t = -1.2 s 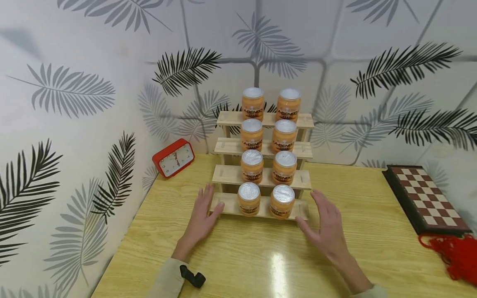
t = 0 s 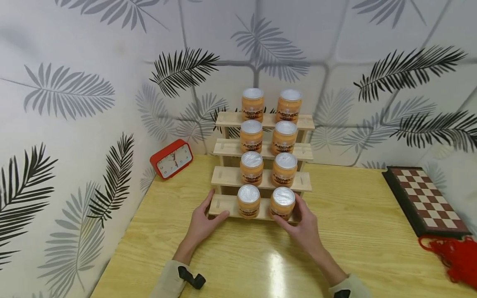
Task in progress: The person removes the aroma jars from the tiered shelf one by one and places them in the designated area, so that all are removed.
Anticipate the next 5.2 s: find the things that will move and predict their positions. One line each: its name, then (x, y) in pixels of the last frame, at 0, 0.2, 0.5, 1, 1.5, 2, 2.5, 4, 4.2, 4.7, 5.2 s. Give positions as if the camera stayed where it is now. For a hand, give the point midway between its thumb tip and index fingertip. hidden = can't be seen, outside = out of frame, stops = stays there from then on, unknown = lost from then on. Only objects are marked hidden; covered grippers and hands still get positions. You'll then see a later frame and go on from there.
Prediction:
orange aroma jar with silver lid: (282, 204) (282, 204) (283, 204) (282, 204) (284, 204) (297, 198) (325, 187) (332, 194) (330, 195) (328, 185) (326, 173)
right hand: (279, 200) (279, 201) (278, 201) (278, 200) (279, 200) (292, 194) (317, 185) (325, 190) (324, 191) (323, 182) (320, 171)

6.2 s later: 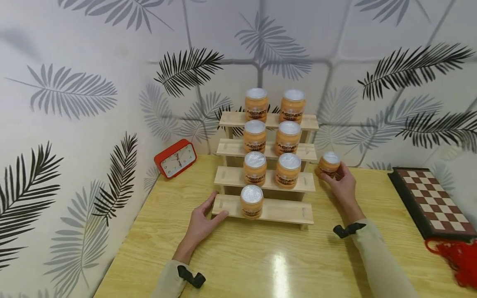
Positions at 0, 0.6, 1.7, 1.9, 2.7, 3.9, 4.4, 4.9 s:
right hand: (321, 165) (329, 171) (343, 174) (342, 174) (304, 186) (257, 199) (253, 198) (252, 198)

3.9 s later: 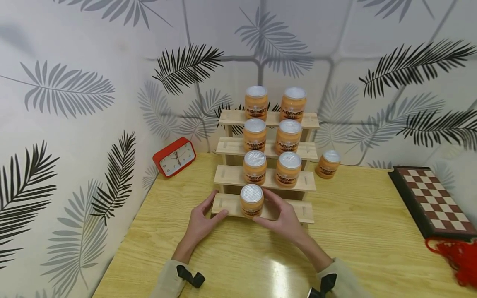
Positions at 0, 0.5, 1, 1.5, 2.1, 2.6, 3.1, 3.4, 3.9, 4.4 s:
orange aroma jar with silver lid: (251, 201) (252, 201) (252, 200) (252, 200) (252, 201) (253, 202) (267, 193) (285, 184) (323, 169) (349, 161)
right hand: (257, 199) (253, 197) (251, 197) (251, 197) (251, 197) (252, 199) (266, 190) (282, 183) (319, 169) (341, 161)

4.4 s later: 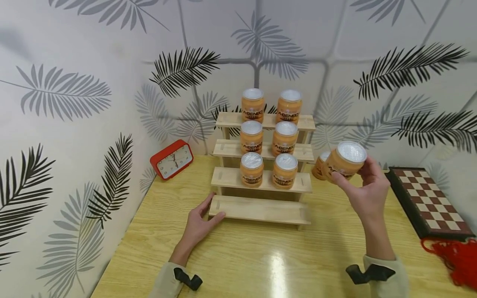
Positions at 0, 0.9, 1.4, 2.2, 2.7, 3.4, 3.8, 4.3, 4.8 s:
orange aroma jar with silver lid: (344, 162) (359, 168) (354, 179) (350, 183) (349, 178) (346, 169) stops
right hand: (336, 162) (349, 164) (346, 175) (344, 179) (344, 175) (342, 167) (341, 166) (346, 166) (348, 167)

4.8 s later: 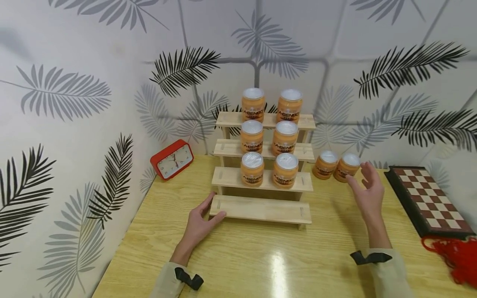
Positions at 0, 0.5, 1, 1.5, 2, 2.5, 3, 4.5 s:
orange aroma jar with silver lid: (285, 171) (285, 171) (285, 171) (285, 171) (286, 170) (285, 170) (285, 170) (313, 173)
right hand: (349, 166) (334, 164) (310, 168) (298, 170) (284, 168) (282, 167) (281, 166) (309, 171)

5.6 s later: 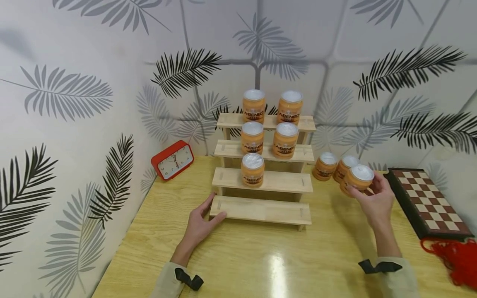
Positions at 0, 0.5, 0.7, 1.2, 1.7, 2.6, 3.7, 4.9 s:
orange aroma jar with silver lid: (357, 180) (363, 189) (365, 188) (369, 182) (370, 175) stops
right hand: (349, 177) (355, 183) (358, 182) (361, 176) (364, 171) (365, 167) (344, 171) (288, 178)

